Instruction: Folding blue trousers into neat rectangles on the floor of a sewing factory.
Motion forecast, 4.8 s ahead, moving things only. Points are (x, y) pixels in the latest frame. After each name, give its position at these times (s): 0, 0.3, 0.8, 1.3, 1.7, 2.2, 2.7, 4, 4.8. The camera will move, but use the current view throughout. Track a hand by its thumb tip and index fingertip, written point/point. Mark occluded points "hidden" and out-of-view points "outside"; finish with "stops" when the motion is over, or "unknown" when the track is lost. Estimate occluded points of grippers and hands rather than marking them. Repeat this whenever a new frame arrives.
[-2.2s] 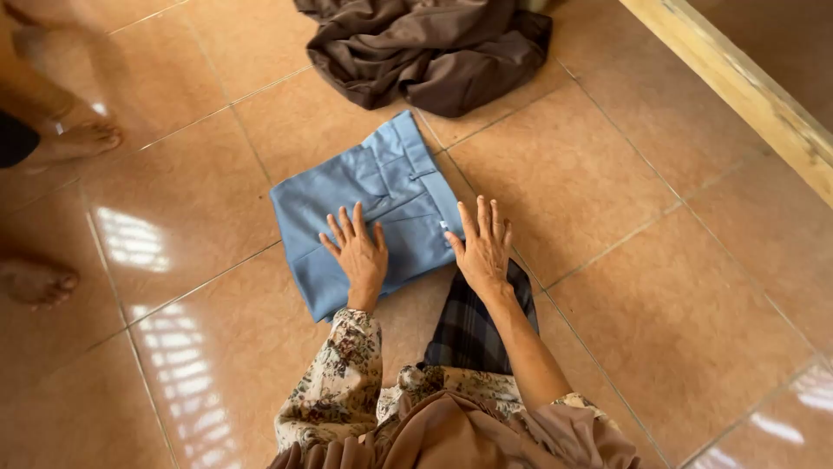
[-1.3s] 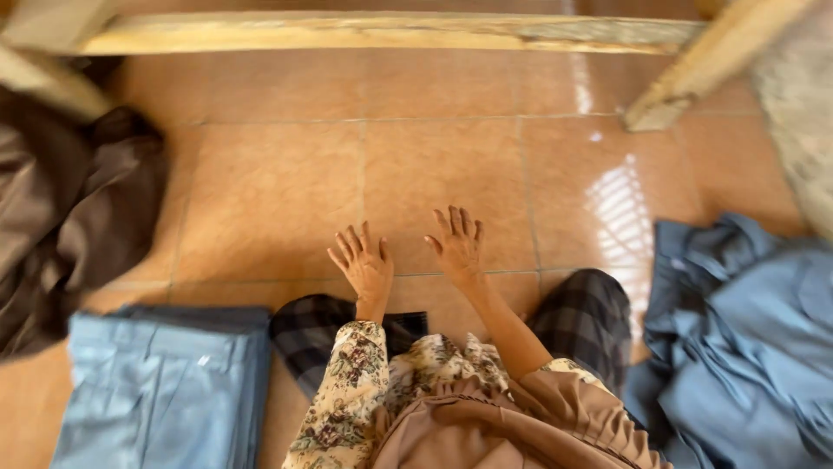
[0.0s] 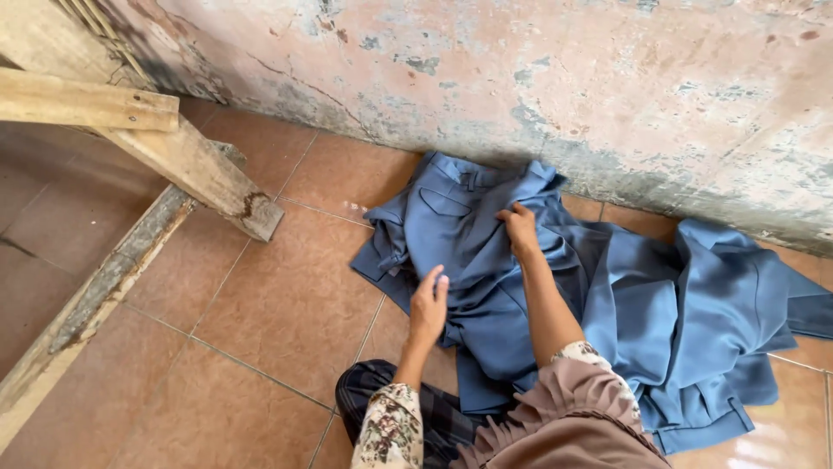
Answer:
blue trousers: (479, 248) (473, 250) (474, 290) (435, 294) (436, 327) (389, 335) (354, 370) outside outside
left hand: (444, 278)/(442, 265) (375, 242)/(355, 248) (362, 318)/(354, 317) (261, 334)/(280, 334) (244, 416)/(262, 414) (200, 403)/(227, 404) outside outside outside
right hand: (494, 215)/(504, 202) (416, 296)/(407, 282) (355, 300)/(373, 267) (300, 255)/(309, 245) (299, 420)/(281, 420) (359, 378)/(352, 380) (327, 452)/(349, 417) outside (216, 448)/outside

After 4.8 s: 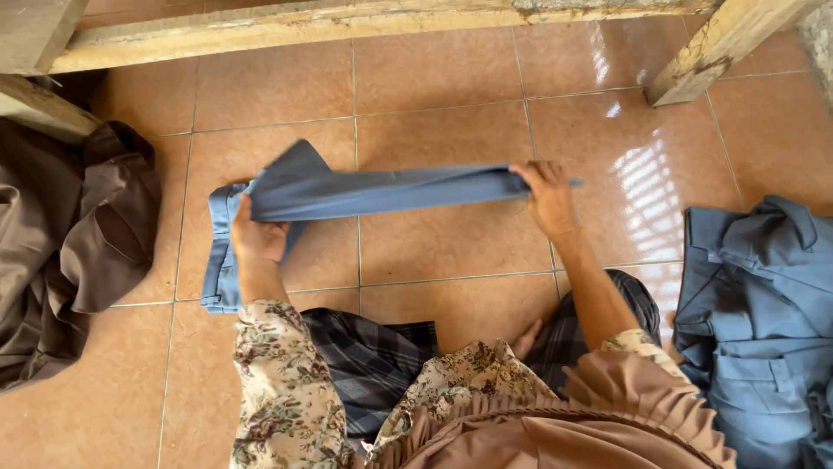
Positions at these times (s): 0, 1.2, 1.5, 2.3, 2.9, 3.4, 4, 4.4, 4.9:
blue trousers: (364, 193) (370, 231) (372, 226) (369, 231) (369, 227) (372, 232) (415, 234) (431, 246) (398, 237)
left hand: (236, 195)/(258, 194) (372, 274)/(371, 265) (368, 269)/(364, 266) (403, 225)/(394, 204) (426, 209)/(423, 188) (400, 236)/(387, 223) (489, 247)/(478, 239) (527, 243)/(532, 242) (422, 250)/(409, 241)
right hand: (533, 185)/(510, 167) (516, 231)/(533, 229) (527, 228)/(541, 229) (483, 224)/(488, 204) (479, 211)/(479, 189) (522, 242)/(551, 237) (619, 188)/(617, 173) (567, 177)/(589, 158) (480, 222)/(486, 209)

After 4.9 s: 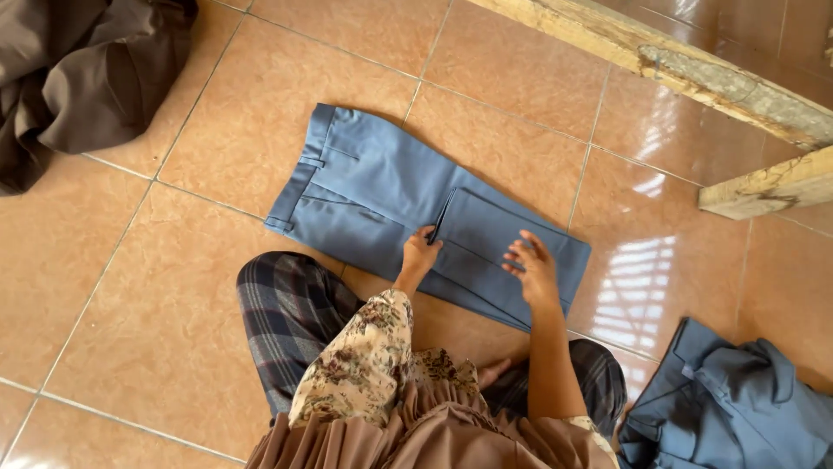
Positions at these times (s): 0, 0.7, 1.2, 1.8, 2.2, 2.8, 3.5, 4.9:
blue trousers: (423, 219) (438, 217) (432, 215) (432, 217) (431, 220) (519, 239) (486, 240) (488, 227)
left hand: (442, 242)/(431, 227) (450, 212)/(441, 188) (488, 224)/(491, 201) (484, 224)/(488, 201) (487, 228)/(481, 200) (548, 274)/(543, 276) (425, 246)/(413, 225) (454, 230)/(450, 206)
right hand: (518, 243)/(526, 233) (578, 257)/(598, 249) (577, 248)/(587, 235) (597, 242)/(610, 248) (568, 284)/(591, 282) (652, 243)/(657, 234) (528, 248)/(535, 239) (535, 213)/(558, 197)

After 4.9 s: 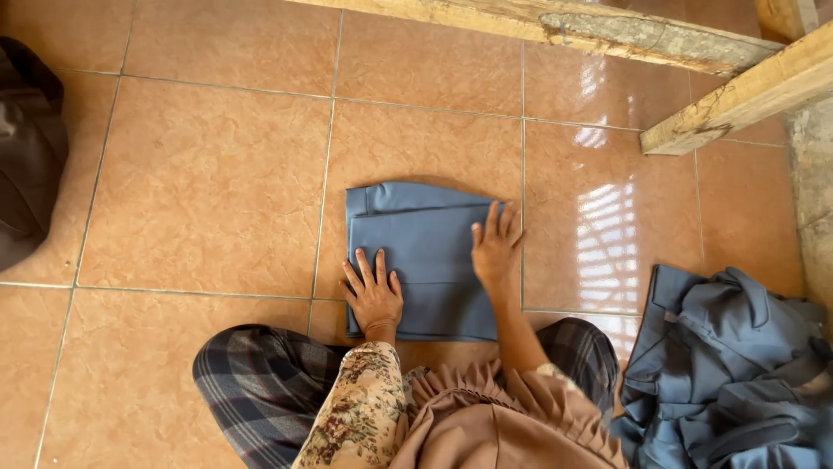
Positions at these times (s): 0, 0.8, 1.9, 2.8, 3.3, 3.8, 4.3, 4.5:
blue trousers: (427, 258) (423, 280) (411, 272) (422, 274) (408, 285) (307, 329) outside outside
left hand: (392, 271)/(380, 248) (373, 302)/(342, 297) (409, 330)/(398, 311) (388, 329)/(355, 325) (410, 330)/(379, 315) (244, 384)/(228, 359) outside outside
right hand: (472, 228)/(491, 206) (418, 371)/(442, 312) (450, 322)/(462, 307) (457, 331)/(493, 301) (473, 294)/(471, 296) (389, 237)/(393, 234) (154, 417)/(174, 369) (197, 424)/(203, 382)

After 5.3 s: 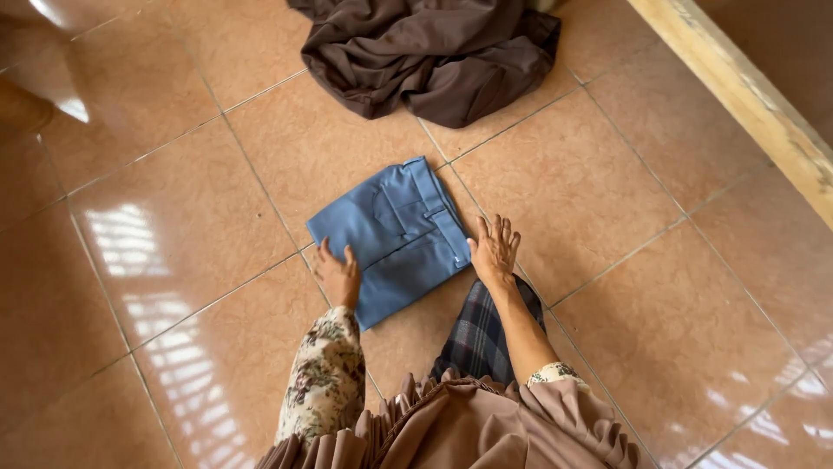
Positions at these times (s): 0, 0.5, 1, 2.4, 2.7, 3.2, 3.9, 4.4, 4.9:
left hand: (353, 247)/(330, 238) (496, 219)/(489, 193) (610, 303)/(618, 281) outside outside outside outside outside (634, 388)/(604, 385)
right hand: (471, 239)/(482, 220) (561, 249)/(580, 232) (660, 372)/(688, 373) outside outside outside outside outside outside/(614, 468)

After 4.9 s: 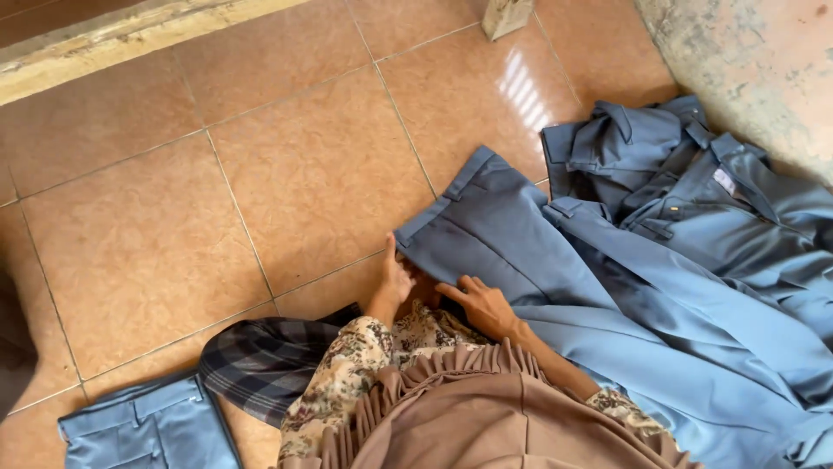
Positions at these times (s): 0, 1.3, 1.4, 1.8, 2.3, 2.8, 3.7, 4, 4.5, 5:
blue trousers: (553, 306) (358, 192) (338, 224) (316, 278) (328, 279) (263, 288) (275, 258) (282, 264) stops
left hand: (393, 232)/(400, 244) (127, 195)/(37, 212) (120, 253)/(39, 285) (217, 326)/(172, 320) (269, 311)/(267, 298) (124, 306)/(126, 293) (190, 363)/(194, 349) (287, 305)/(291, 293) (301, 299)/(295, 297) (304, 310)/(308, 307)
right hand: (458, 298)/(442, 286) (401, 179)/(406, 181) (372, 225)/(373, 226) (321, 280)/(327, 275) (388, 292)/(399, 268) (409, 291)/(401, 268) (432, 276)/(414, 261) (434, 237)/(442, 227) (435, 229)/(437, 222) (431, 241)/(444, 233)

